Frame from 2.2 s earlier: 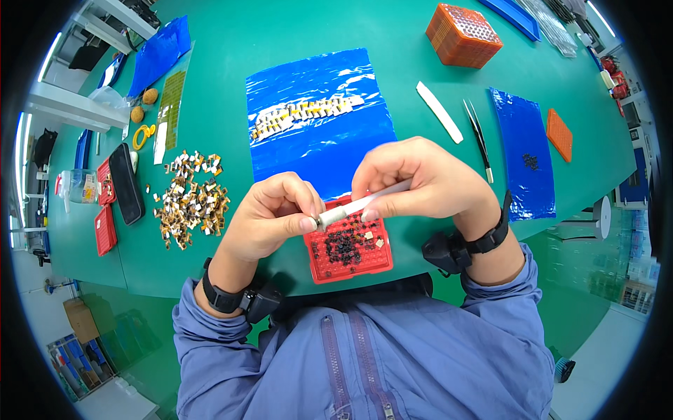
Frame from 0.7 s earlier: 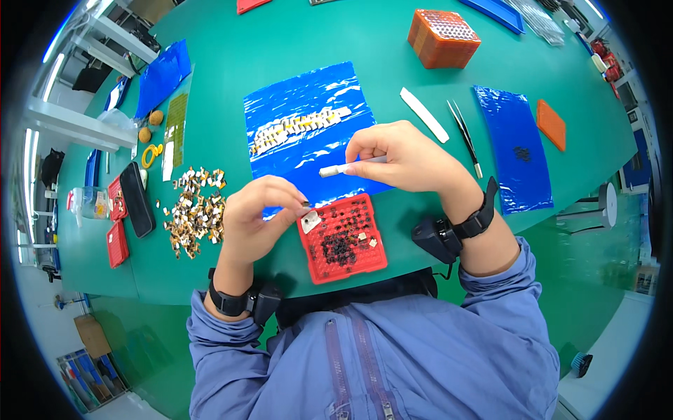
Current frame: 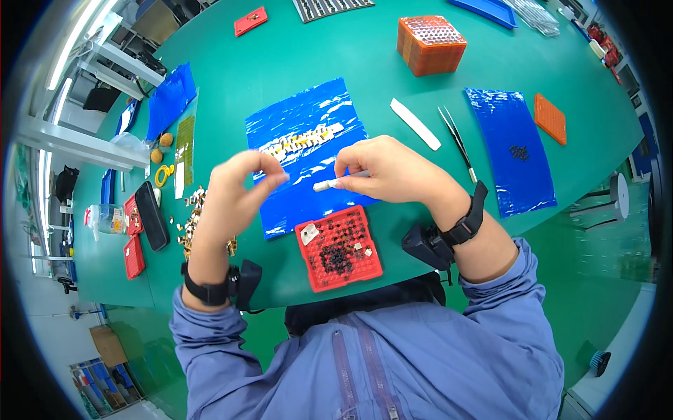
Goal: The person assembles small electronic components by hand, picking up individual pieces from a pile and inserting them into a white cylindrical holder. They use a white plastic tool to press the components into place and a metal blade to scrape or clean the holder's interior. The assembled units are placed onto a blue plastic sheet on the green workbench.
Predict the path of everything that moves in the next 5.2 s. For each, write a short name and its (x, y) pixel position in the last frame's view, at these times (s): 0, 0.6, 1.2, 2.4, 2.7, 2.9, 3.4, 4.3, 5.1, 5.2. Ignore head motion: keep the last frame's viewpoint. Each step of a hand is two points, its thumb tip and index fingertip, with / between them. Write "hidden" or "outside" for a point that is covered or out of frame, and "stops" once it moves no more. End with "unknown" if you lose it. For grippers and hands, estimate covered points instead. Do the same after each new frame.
white cylindrical tool: (341, 182) (342, 183) (343, 184) (340, 191) (336, 199) (334, 201) (331, 204) (333, 212) (332, 220) (333, 220)
small gold and black electronic component: (286, 175) (277, 151) hidden hidden hidden hidden hidden hidden hidden hidden
small gold and black electronic component: hidden hidden hidden (227, 204) (281, 215) (297, 214) (296, 217) (295, 220) (296, 229) (296, 230)
left hand: (282, 180)/(279, 176) (287, 152)/(281, 151) (230, 175)/(225, 172) (222, 207)/(222, 202) (271, 219)/(265, 213) (288, 215)/(283, 210) (285, 213)/(289, 208) (285, 217)/(288, 216) (284, 225)/(288, 225) (284, 225)/(288, 226)
right hand: (342, 185)/(346, 176) (335, 189)/(350, 179) (339, 190)/(352, 179) (341, 198)/(345, 188) (337, 208)/(333, 203) (334, 206)/(331, 206) (332, 205)/(331, 206) (336, 222)/(336, 215) (336, 228)/(337, 222) (338, 231)/(339, 225)

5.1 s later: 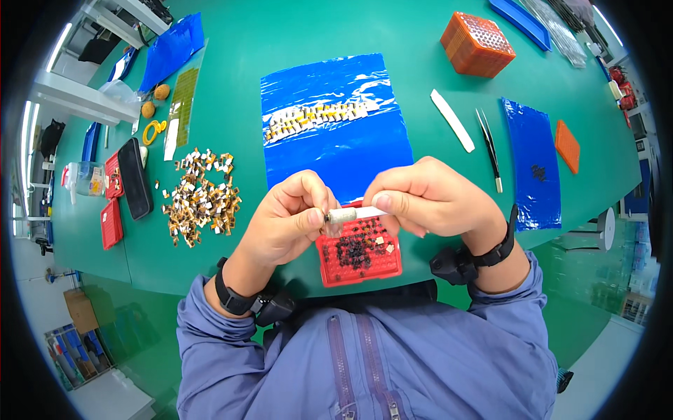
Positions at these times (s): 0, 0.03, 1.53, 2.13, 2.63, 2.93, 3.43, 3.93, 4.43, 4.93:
white cylindrical tool: (369, 211) (369, 211) (383, 184) (378, 176) (379, 171) (469, 80) (444, 114) (450, 144) (426, 223) (423, 228)
metal blade with white wrapped handle: (452, 120) (452, 120) (452, 120) (452, 120) (452, 120) (452, 120) (447, 109) (407, 125) (375, 217) (372, 222)
small gold and black electronic component: (327, 217) (327, 218) (344, 252) (349, 247) (351, 238) (342, 234) (345, 231) (341, 218) (334, 221) (334, 220)
left hand: (314, 211)/(315, 211) (314, 212)/(315, 211) (341, 261)/(328, 246) (342, 252)/(340, 249) (341, 243)/(344, 240) (335, 236)/(335, 234) (340, 233)/(339, 228) (340, 223)/(333, 214) (328, 233)/(329, 225) (325, 239)/(330, 226)
right hand: (374, 222)/(373, 214) (375, 225)/(374, 218) (386, 187)/(385, 181) (381, 176)/(383, 178) (378, 174)/(376, 172) (464, 90)/(458, 86) (449, 117)/(454, 114) (414, 138)/(401, 113) (395, 235)/(371, 211) (393, 237)/(372, 213)

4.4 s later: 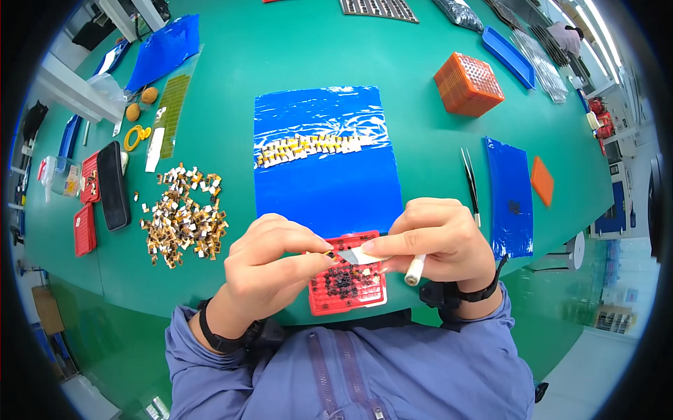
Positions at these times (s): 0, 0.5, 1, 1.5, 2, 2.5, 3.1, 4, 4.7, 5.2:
white cylindrical tool: (419, 260) (415, 264) (413, 270) (410, 273) (411, 280) (414, 288) (428, 284) (419, 278) (416, 280) (422, 282)
metal blade with white wrapped handle: (370, 253) (366, 258) (366, 262) (364, 261) (367, 267) (369, 277) (377, 278) (372, 273) (370, 277) (372, 281)
small gold and black electronic component: (330, 255) (330, 254) (331, 262) (331, 267) (331, 278) (331, 295) (334, 291) (336, 276) (337, 281) (336, 283)
left hand: (323, 266)/(326, 260) (319, 272)/(327, 261) (320, 276)/(328, 267) (320, 277)/(328, 270) (325, 286)/(326, 282) (327, 302)/(325, 295) (328, 302)/(326, 297) (324, 291)/(334, 282) (328, 295)/(337, 286) (330, 295)/(333, 288)
right hand: (387, 269)/(369, 249) (385, 271)/(369, 251) (392, 267)/(370, 257) (391, 261)/(374, 259) (387, 273)/(375, 265) (387, 270)/(369, 275) (395, 295)/(380, 276) (395, 282)/(379, 268) (393, 282)/(376, 271) (397, 287)/(382, 273)

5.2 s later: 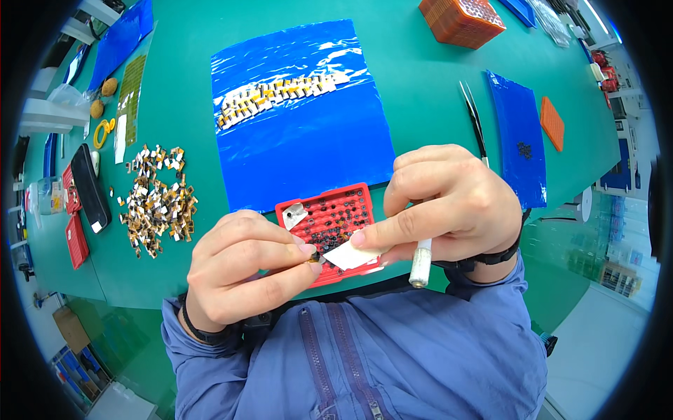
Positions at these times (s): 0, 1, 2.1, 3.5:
white cylindrical tool: (424, 250) (414, 250) (418, 250) (361, 209)
small gold and black electronic component: (316, 257) (316, 256) (318, 264) (262, 103)
left hand: (311, 272)/(311, 265) (306, 278)/(314, 267) (310, 282)/(312, 273) (257, 113)/(249, 112)
right hand: (393, 257)/(370, 243) (386, 255)/(361, 240) (386, 249)/(361, 237) (359, 232)/(335, 224)

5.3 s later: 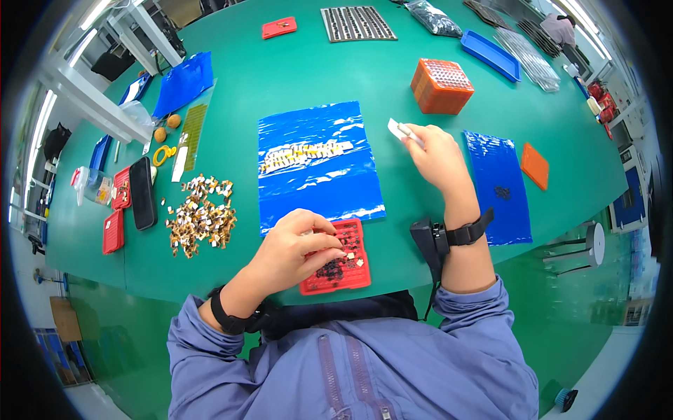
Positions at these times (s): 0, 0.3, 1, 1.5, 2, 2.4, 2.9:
white cylindrical tool: (411, 135) (417, 129) (389, 156) (375, 159) (348, 209) (345, 212) (343, 214)
left hand: (333, 254)/(336, 244) (338, 256)/(340, 251) (218, 190)/(214, 183) (215, 190)/(209, 188) (305, 218)/(307, 213) (309, 211)/(314, 209) (308, 214)/(307, 211)
right hand: (406, 139)/(403, 130) (412, 131)/(409, 120) (375, 159)/(382, 157) (369, 167)/(377, 164) (346, 208)/(337, 203) (347, 210)/(345, 212) (347, 212)/(345, 214)

